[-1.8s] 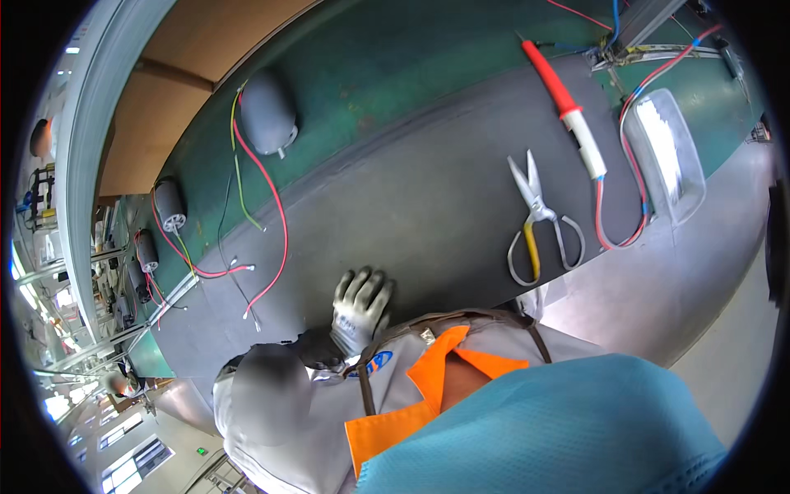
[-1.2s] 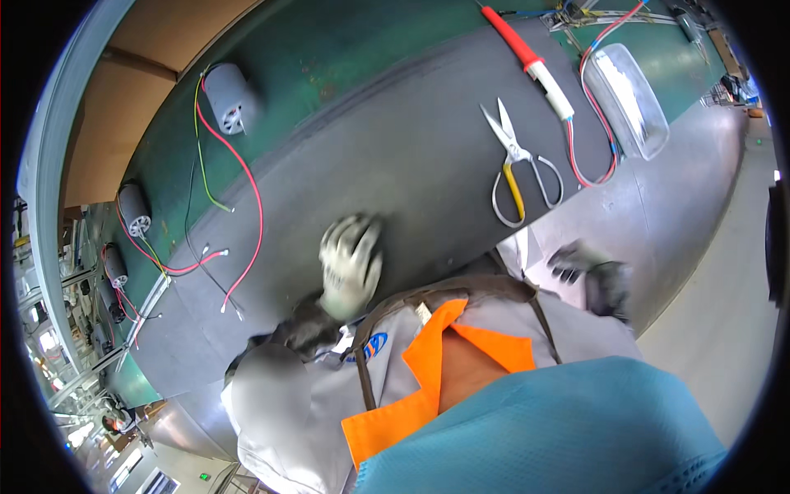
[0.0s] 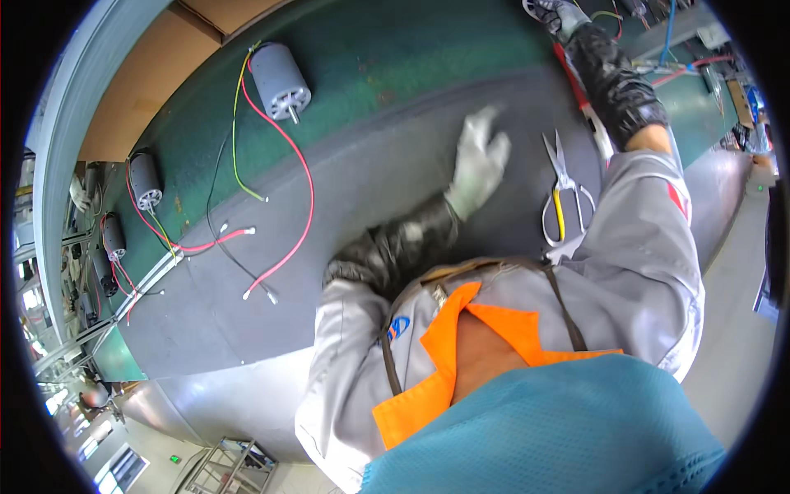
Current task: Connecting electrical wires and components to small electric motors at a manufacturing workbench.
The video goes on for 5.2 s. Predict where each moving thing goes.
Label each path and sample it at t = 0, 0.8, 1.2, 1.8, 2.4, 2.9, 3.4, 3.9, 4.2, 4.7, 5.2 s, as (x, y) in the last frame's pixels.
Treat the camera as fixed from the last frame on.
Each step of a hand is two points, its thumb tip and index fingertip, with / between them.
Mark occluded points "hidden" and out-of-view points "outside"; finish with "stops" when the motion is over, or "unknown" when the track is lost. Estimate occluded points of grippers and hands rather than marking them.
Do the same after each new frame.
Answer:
grey cylindrical motor with wires: (538, 7) (447, 220) (444, 206) (459, 213) (444, 230) (453, 231) (451, 242) (445, 250) (454, 240) (461, 242) (473, 241)
white cable tie: hidden hidden hidden hidden hidden (624, 152) (442, 211) (421, 222) (455, 189) (460, 180) (469, 173)
left hand: (506, 137)/(501, 110) (402, 222)/(414, 211) (417, 168)/(416, 185) (439, 171)/(431, 162) (429, 206)/(408, 177) (434, 205)/(405, 226) (418, 192)/(413, 219) (418, 208)/(424, 212) (428, 191)/(426, 184) (450, 193)/(449, 181) (456, 195)/(450, 169)
right hand: (552, 10)/(542, 6) (480, 197)/(468, 175) (425, 282)/(389, 279) (635, 155)/(625, 142) (634, 106)/(637, 101) (643, 123)/(639, 124) (472, 198)/(466, 186) (453, 221)/(439, 216) (468, 176)/(455, 163) (475, 177)/(457, 149) (490, 171)/(486, 167)

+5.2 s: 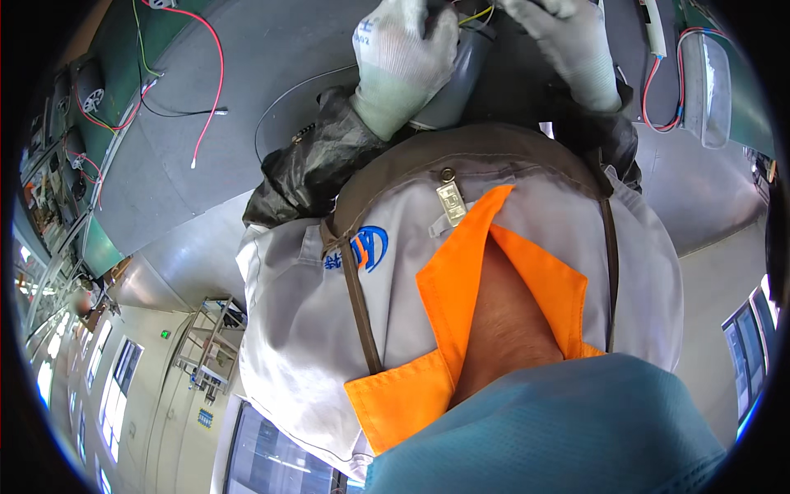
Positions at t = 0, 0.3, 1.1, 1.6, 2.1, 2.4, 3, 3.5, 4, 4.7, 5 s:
grey cylindrical motor with wires: (459, 78) (469, 70) (443, 76) (460, 70) (461, 69) (462, 69) (454, 75) outside outside hidden hidden
scissors with yellow handle: (607, 52) (607, 52) (607, 52) (590, 72) (623, 102) (570, 53) (594, 24) (591, 3) (609, 4) stops
blue test lead with black clip: hidden hidden hidden hidden hidden hidden hidden hidden hidden (605, 61) (610, 81)
white cable tie: outside (484, 2) (497, 7) hidden hidden hidden hidden hidden hidden hidden hidden
left hand: (444, 10)/outside (462, 25)/(456, 6) (432, 23)/(446, 11) (472, 16)/outside outside outside (371, 94)/outside (471, 21)/outside outside outside outside
right hand: outside outside outside (606, 44)/(617, 24) (599, 126)/(612, 93) (572, 67)/(561, 27) (558, 34)/(560, 9) (578, 10)/outside unknown

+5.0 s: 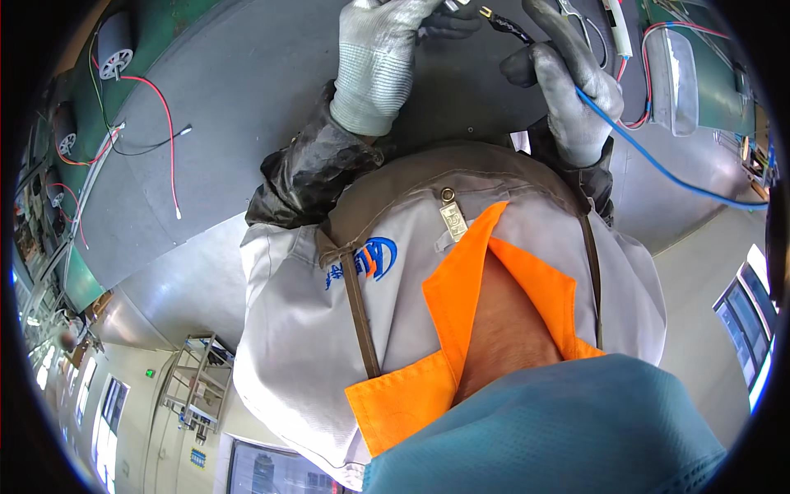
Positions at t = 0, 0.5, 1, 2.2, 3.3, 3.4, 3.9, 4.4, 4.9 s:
red and white test probe: (616, 19) (616, 19) (616, 19) outside (627, 30) stops
blue test lead with black clip: (578, 91) (577, 81) (576, 83) (574, 49) (592, 46) (590, 59) outside stops
left hand: outside outside outside/(470, 5) outside/(475, 2) outside/(468, 11) (458, 9)/(454, 28) outside (521, 25)/(519, 11) outside
right hand: (541, 51)/(534, 12) (532, 49)/(529, 12) (524, 54)/(521, 19) outside (591, 59)/(614, 18) (549, 86)/(533, 27) outside unknown

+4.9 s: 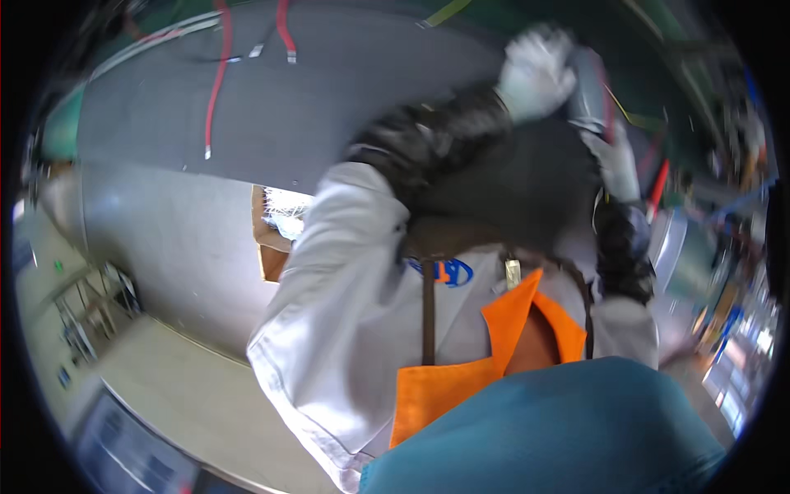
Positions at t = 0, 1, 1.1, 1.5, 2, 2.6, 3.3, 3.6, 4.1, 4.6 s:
grey cylindrical motor with wires: (590, 89) (521, 162) (516, 161) (481, 187) (489, 197) (446, 194) (446, 203) (455, 197) (460, 201) (467, 205)
white cable tie: hidden hidden hidden hidden hidden (444, 157) (439, 146) (467, 146) (495, 135) (509, 141)
left hand: (570, 75)/(565, 43) (491, 104)/(456, 98) (479, 103)/(448, 93) (444, 125)/(433, 123) (456, 185)/(440, 122) (428, 134)/(398, 160) (440, 117)/(434, 134) (459, 125)/(462, 131) (477, 144)/(482, 137) (500, 145)/(501, 143)
right hand: (588, 135)/(588, 115) (396, 198)/(386, 185) (402, 210)/(388, 195) (649, 213)/(642, 213) (667, 210)/(666, 216) (481, 178)/(481, 151) (473, 192)/(450, 166) (491, 158)/(488, 138) (520, 149)/(526, 116) (544, 162)/(547, 128)

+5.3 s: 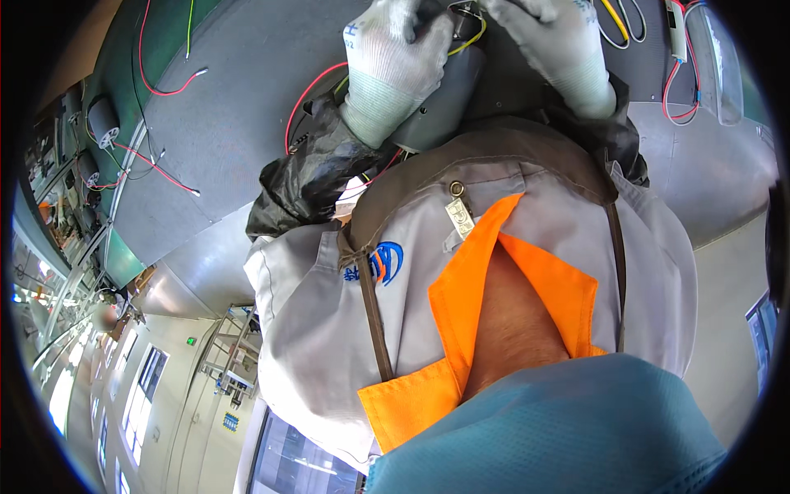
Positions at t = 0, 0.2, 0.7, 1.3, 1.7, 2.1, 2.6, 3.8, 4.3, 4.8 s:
grey cylindrical motor with wires: (447, 96) (451, 86) (451, 95) (463, 93) (458, 79) (461, 81) hidden hidden hidden hidden
scissors with yellow handle: (617, 16) (617, 16) (617, 16) (618, 50) (617, 72) (559, 64) (613, 36) stops
blue test lead with black clip: hidden hidden hidden hidden hidden hidden hidden outside (544, 40) (535, 60)
white cable tie: (464, 5) (471, 11) (474, 8) outside hidden hidden hidden hidden hidden hidden
left hand: (437, 9)/outside (437, 24)/outside (446, 38)/(448, 29) (460, 40)/(457, 12) outside outside (317, 203)/(308, 189) (328, 164)/(343, 158) outside outside
right hand: outside outside outside outside (624, 107)/(635, 69) (554, 88)/(551, 29) (613, 47)/(616, 26) outside (499, 9)/outside (499, 20)/outside

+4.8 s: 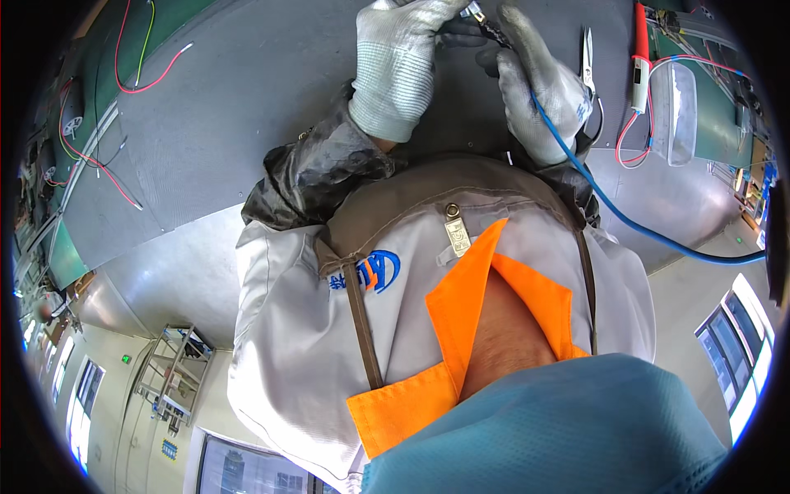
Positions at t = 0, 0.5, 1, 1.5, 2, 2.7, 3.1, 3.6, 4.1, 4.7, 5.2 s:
grey cylindrical motor with wires: hidden hidden hidden hidden hidden hidden hidden outside outside outside (434, 61)
red and white test probe: (642, 61) (642, 61) (642, 61) (642, 61) outside (634, 45) (653, 52) stops
blue test lead with black clip: (536, 101) (534, 108) (537, 109) (538, 50) (543, 62) (545, 66) (609, 20) hidden hidden hidden hidden
left hand: outside (446, 5)/outside (472, 4)/(484, 5) (441, 4)/(470, 12) (441, 14)/(465, 22) (432, 11)/(464, 23) (269, 25)/(254, 34) (470, 5)/outside outside outside (373, 31)/(390, 45)
right hand: (498, 65)/(506, 17) (492, 67)/(501, 24) (497, 62)/(508, 18) (561, 69)/(573, 40) outside (625, 63)/(638, 44) (602, 40)/(592, 33) unknown

